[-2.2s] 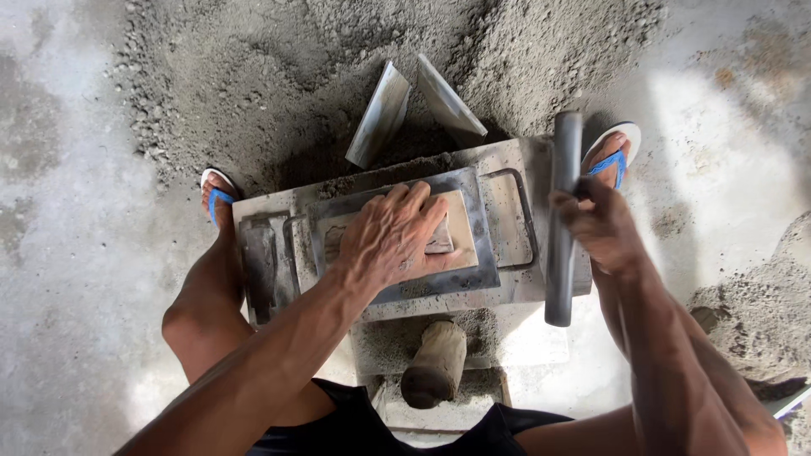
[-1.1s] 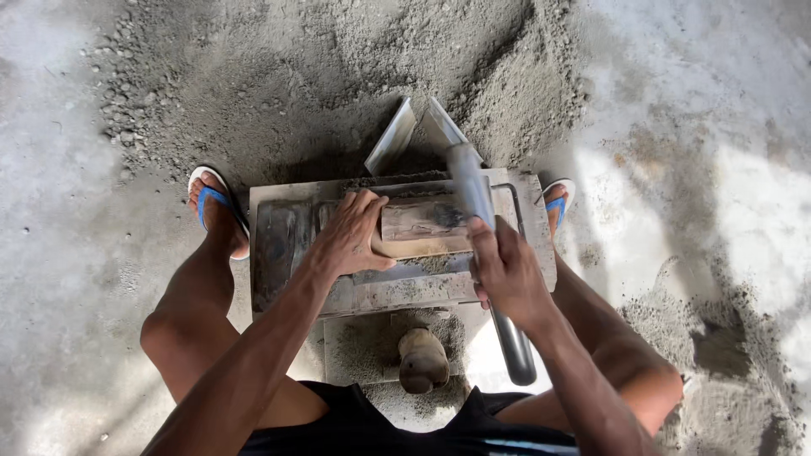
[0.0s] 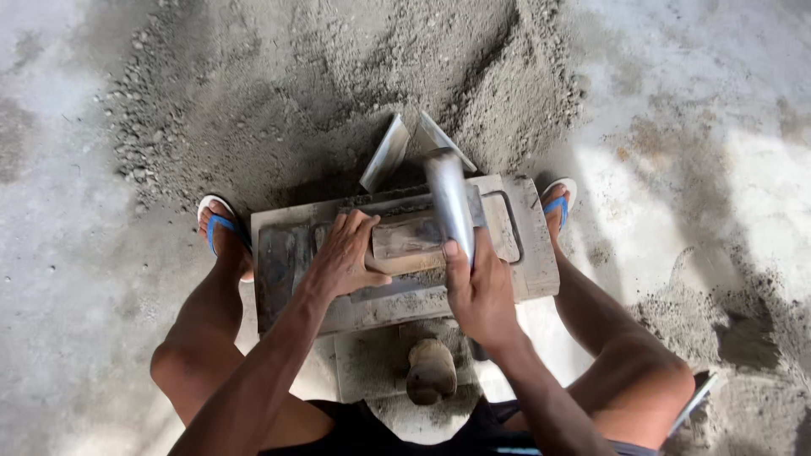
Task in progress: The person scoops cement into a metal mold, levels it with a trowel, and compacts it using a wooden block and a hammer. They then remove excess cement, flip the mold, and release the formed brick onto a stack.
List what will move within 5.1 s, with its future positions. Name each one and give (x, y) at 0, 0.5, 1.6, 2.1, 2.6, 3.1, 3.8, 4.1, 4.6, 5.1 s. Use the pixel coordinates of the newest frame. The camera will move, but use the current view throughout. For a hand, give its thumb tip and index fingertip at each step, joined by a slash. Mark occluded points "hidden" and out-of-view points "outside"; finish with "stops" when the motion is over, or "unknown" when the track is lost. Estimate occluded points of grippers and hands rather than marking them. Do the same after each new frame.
metal pipe: (460, 251) (446, 294) (449, 287) (481, 293) (495, 228) (500, 219) stops
wooden press block: (400, 246) (400, 247) (403, 243) (407, 250) (411, 247) (314, 212) (251, 398) (251, 383) stops
left hand: (394, 277)/(377, 213) (392, 275)/(377, 214) (388, 273)/(374, 213) (411, 269)/(390, 206) (441, 259)/(424, 217) (320, 252)/(291, 206) (205, 412)/(174, 401) (240, 241)/(228, 213) (420, 267)/(410, 224) (643, 222)/(645, 184)
right hand: (445, 236)/(442, 244) (442, 238)/(431, 271) (432, 233)/(431, 272) (473, 235)/(460, 270) (506, 227)/(494, 217) (330, 233)/(318, 207) (189, 409)/(173, 391) (278, 285)/(266, 259) (428, 230)/(423, 196) (747, 323)/(764, 310)

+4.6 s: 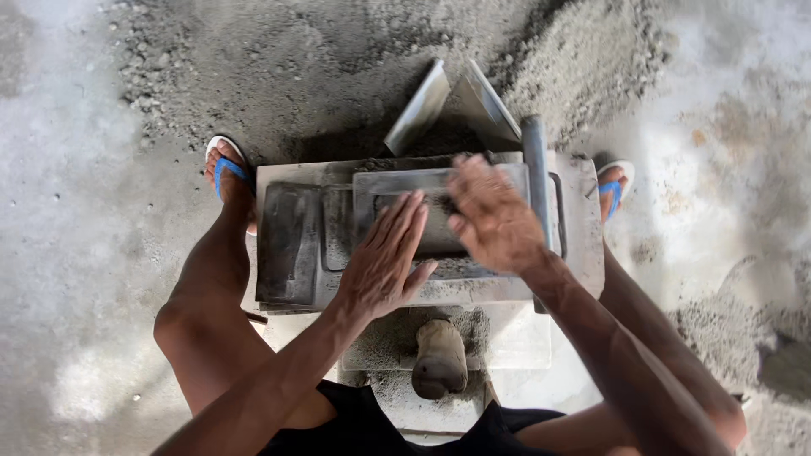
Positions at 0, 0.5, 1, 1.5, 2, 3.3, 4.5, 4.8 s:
flat metal scraper: (720, 436) (720, 436) (707, 441) (629, 406) outside (389, 253) (506, 229) (488, 202)
left hand: (438, 260)/(432, 208) (724, 237)/(740, 190) outside/(794, 402) outside/(787, 394) outside (332, 210)/(341, 176) (380, 213)/(390, 177) (291, 220)/(304, 180)
right hand: (453, 218)/(452, 175) outside outside (649, 394)/(640, 390) outside (395, 241)/(439, 196) (506, 219)/(540, 207) (457, 210)/(492, 201)

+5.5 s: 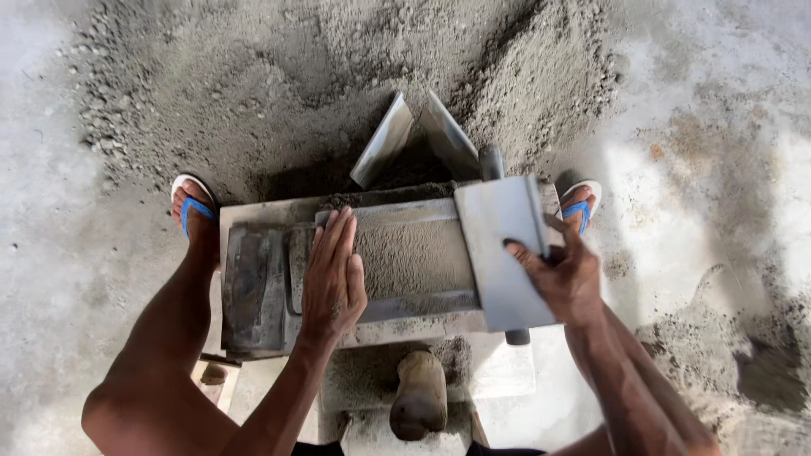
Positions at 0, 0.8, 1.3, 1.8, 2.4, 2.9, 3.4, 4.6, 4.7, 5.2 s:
flat metal scraper: (509, 253) (784, 330) outside outside (527, 286) (458, 249) (461, 269) (731, 439) stops
dark metal press plate: (256, 288) (256, 288) (256, 288) (256, 288) (256, 288) (256, 288) (256, 288) (256, 288) (256, 288) (254, 265)
left hand: (352, 254)/(355, 218) (601, 293)/(623, 260) outside outside (289, 237)/(302, 204) (212, 243)/(226, 210) (290, 228)/(304, 193) (735, 331)/(737, 319) (670, 294)/(675, 282) (264, 264)/(224, 275)
right hand: (503, 242)/(546, 215) (790, 360)/(810, 361) outside outside (539, 301)/(558, 275) (444, 263)/(473, 243) (464, 275)/(513, 241) (766, 347)/(757, 346) (702, 304)/(692, 302) (338, 271)/(351, 269)

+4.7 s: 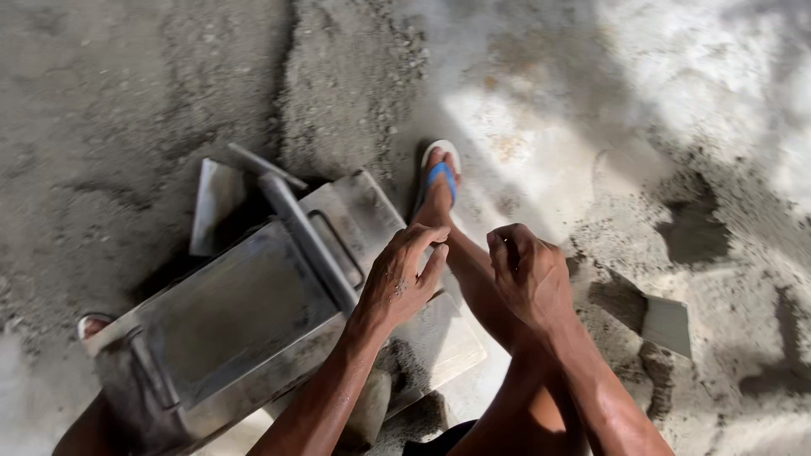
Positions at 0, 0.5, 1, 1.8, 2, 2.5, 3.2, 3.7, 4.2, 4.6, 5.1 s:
metal pipe: (310, 243) (310, 243) (310, 243) (320, 254) (325, 261) (243, 336) (211, 390) (198, 378) (218, 383) (232, 362) (227, 374)
dark metal press plate: (133, 386) (131, 378) (128, 384) (256, 302) (254, 302) (247, 315) (254, 321) (251, 319) (255, 317) (259, 311) (256, 308)
left hand: (443, 246)/(450, 231) (123, 376)/(92, 403) (110, 394)/(81, 396) (267, 318)/(246, 288) (267, 317)/(245, 279) (256, 327)/(227, 273) (229, 370)/(181, 311) stops
right hand: (494, 237)/(493, 237) (132, 367)/(159, 356) (343, 275)/(357, 256) (347, 260)/(363, 257) (354, 277)/(371, 263) (207, 315)/(253, 283) (179, 340)/(179, 354) (171, 369)/(217, 357) (171, 347)/(214, 355) (196, 340)/(242, 347) (190, 344)/(229, 348)

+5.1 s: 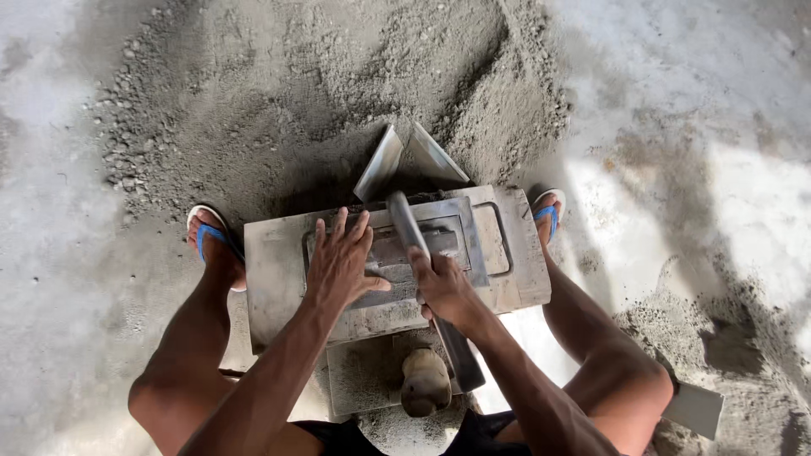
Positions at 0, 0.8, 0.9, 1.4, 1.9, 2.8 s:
metal pipe: (433, 290) (429, 300) (428, 303) (529, 258) (504, 206) (504, 206)
dark metal press plate: (398, 256) (402, 264) (403, 256) (409, 262) (407, 259) (415, 336)
metal brick mold with handles: (403, 255) (403, 255) (403, 255) (412, 269) (409, 263) (419, 342)
left hand: (393, 290)/(367, 234) (394, 292)/(368, 236) (394, 294)/(368, 237) (312, 230)/(317, 252) (309, 228)/(314, 254) (351, 254)/(344, 274)
right hand: (417, 256)/(417, 274) (416, 287)/(420, 275) (418, 276)/(420, 297) (513, 249)/(521, 245) (483, 204)/(479, 204) (523, 327)/(514, 327)

